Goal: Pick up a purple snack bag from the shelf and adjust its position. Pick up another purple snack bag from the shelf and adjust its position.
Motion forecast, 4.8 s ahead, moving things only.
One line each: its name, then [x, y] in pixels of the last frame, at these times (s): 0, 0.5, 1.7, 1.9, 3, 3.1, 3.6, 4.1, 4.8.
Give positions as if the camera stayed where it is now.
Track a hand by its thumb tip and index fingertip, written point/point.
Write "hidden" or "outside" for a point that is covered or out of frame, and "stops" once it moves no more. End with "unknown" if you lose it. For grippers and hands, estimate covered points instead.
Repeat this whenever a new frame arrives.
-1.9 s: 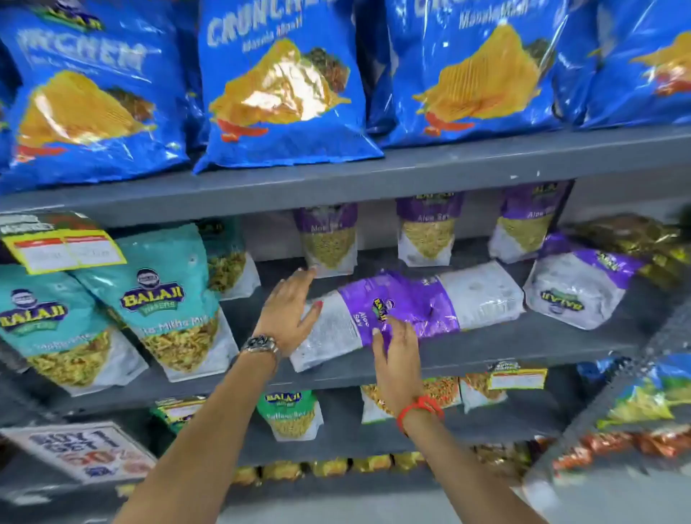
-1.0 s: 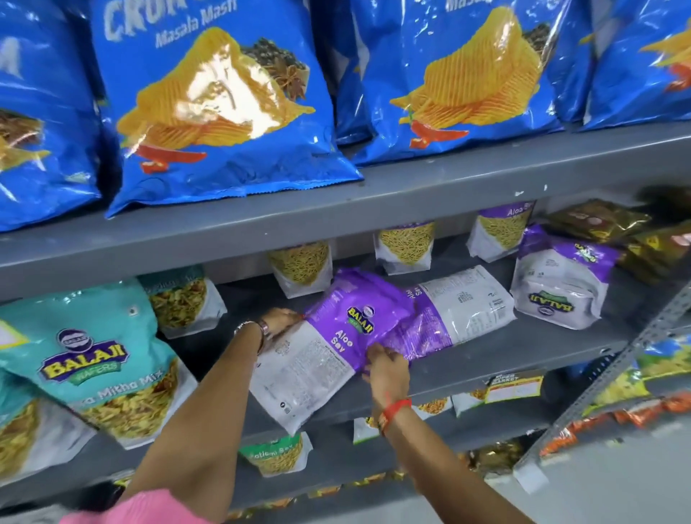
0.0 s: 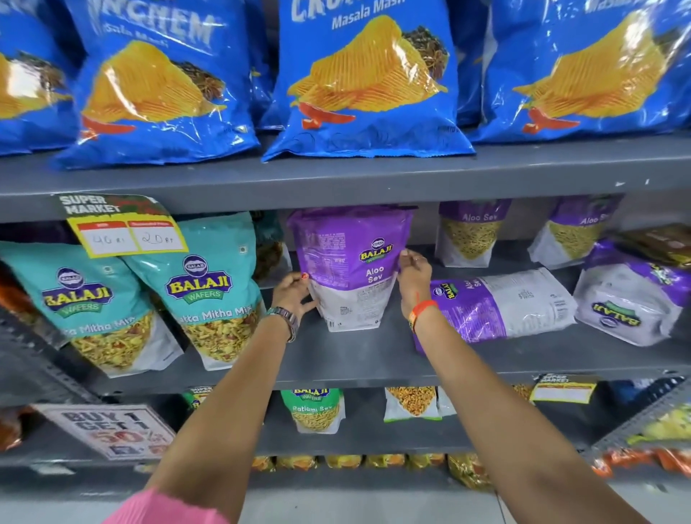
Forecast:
purple Aloo Sev snack bag: [352, 268] [364, 271] [335, 267] [336, 267] [340, 283] stops
purple Aloo Sev snack bag: [500, 306] [500, 306] [500, 306] [500, 306] [500, 306] [500, 306] [478, 313] [474, 305] [464, 264]
left hand: [309, 283]/[310, 280] [364, 293]/[346, 277] [293, 261]/[289, 262] [293, 262]/[298, 270] [320, 325]/[297, 321] [343, 353]/[318, 353] [495, 334]/[496, 344] [467, 331]/[465, 332] [433, 240]/[437, 260]
right hand: [402, 252]/[398, 252] [393, 278]/[395, 263] [384, 245]/[379, 250] [383, 244]/[374, 245] [412, 272]/[394, 275] [426, 271]/[413, 271] [483, 269]/[469, 267] [475, 269]/[475, 269] [511, 265]/[517, 262]

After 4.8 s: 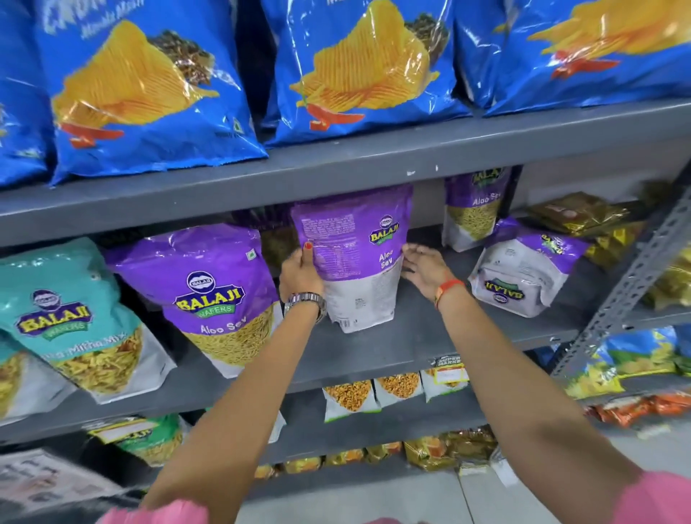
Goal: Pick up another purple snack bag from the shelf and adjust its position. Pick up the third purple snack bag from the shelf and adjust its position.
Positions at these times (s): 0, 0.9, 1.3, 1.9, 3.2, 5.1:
purple Aloo Sev snack bag: [356, 259] [366, 262] [349, 260] [340, 258] [343, 257] [330, 274]
purple Aloo Sev snack bag: [526, 268] [526, 268] [526, 268] [526, 268] [526, 268] [516, 279]
left hand: [303, 241]/[315, 260] [384, 269]/[356, 265] [347, 270]/[339, 262] [317, 261]/[305, 250] [307, 246]/[308, 258] [499, 251]/[504, 261]
right hand: [401, 255]/[402, 251] [391, 279]/[387, 265] [369, 271]/[372, 266] [378, 229]/[372, 220] [378, 231]/[366, 236] [591, 268]/[555, 283]

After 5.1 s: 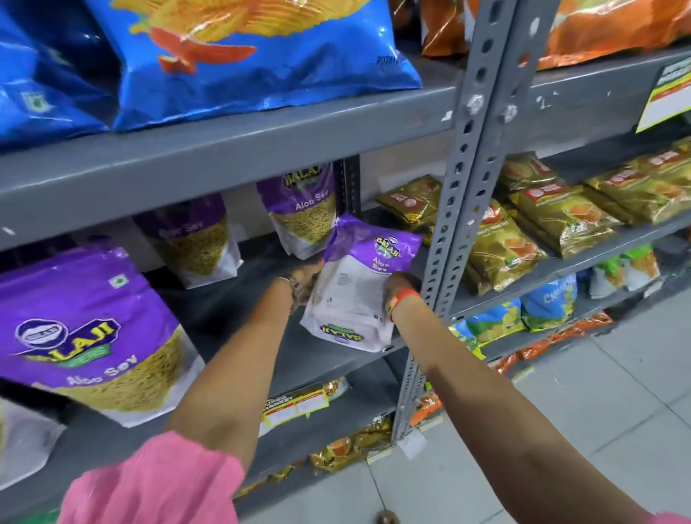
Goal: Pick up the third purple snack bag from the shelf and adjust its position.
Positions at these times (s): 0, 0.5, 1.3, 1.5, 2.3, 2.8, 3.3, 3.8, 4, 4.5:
purple Aloo Sev snack bag: [358, 283] [343, 262] [284, 252] [286, 252] [261, 270] [255, 265] [256, 262] [255, 267] [260, 274] [259, 279]
left hand: [327, 260]/[331, 273] [304, 270]/[310, 270] [242, 269]/[242, 261] [244, 274]/[224, 271] [244, 297]/[246, 286] [221, 281]/[217, 268] [210, 271]/[204, 255] [229, 272]/[233, 277] [227, 292]/[229, 291] [222, 304]/[231, 300]
right hand: [411, 269]/[392, 283] [382, 258]/[379, 256] [327, 238]/[324, 234] [337, 235]/[328, 239] [297, 240]/[304, 227] [295, 213]/[291, 206] [300, 215]/[295, 217] [292, 238]/[278, 239] [301, 252]/[287, 253] [293, 274]/[291, 276]

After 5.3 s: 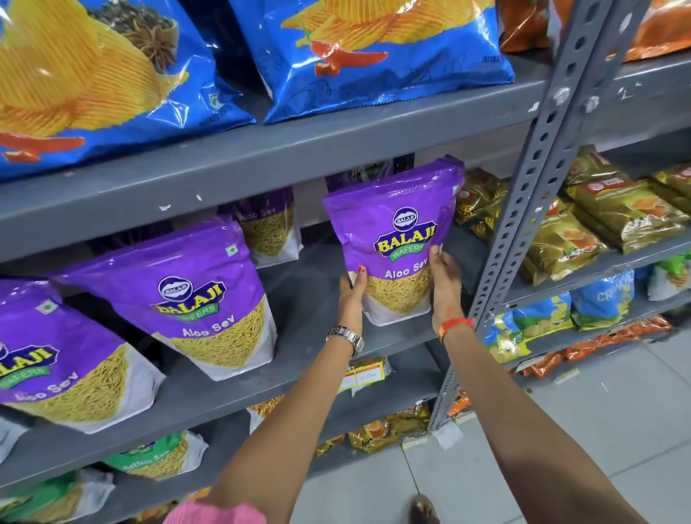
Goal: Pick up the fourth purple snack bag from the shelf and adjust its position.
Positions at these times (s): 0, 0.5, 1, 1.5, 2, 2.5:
purple Aloo Sev snack bag: [192, 300] [192, 300] [197, 306] [236, 294] [224, 302] [224, 302]
left hand: [368, 267]/[367, 267] [260, 353]/[252, 341] [186, 321]/[161, 322] [234, 314]/[208, 313] [114, 392]/[123, 385] [29, 380]/[4, 384]
right hand: [429, 246]/[424, 251] [299, 324]/[308, 318] [248, 297]/[256, 298] [287, 283]/[294, 285] [190, 370]/[196, 369] [79, 400]/[125, 340]

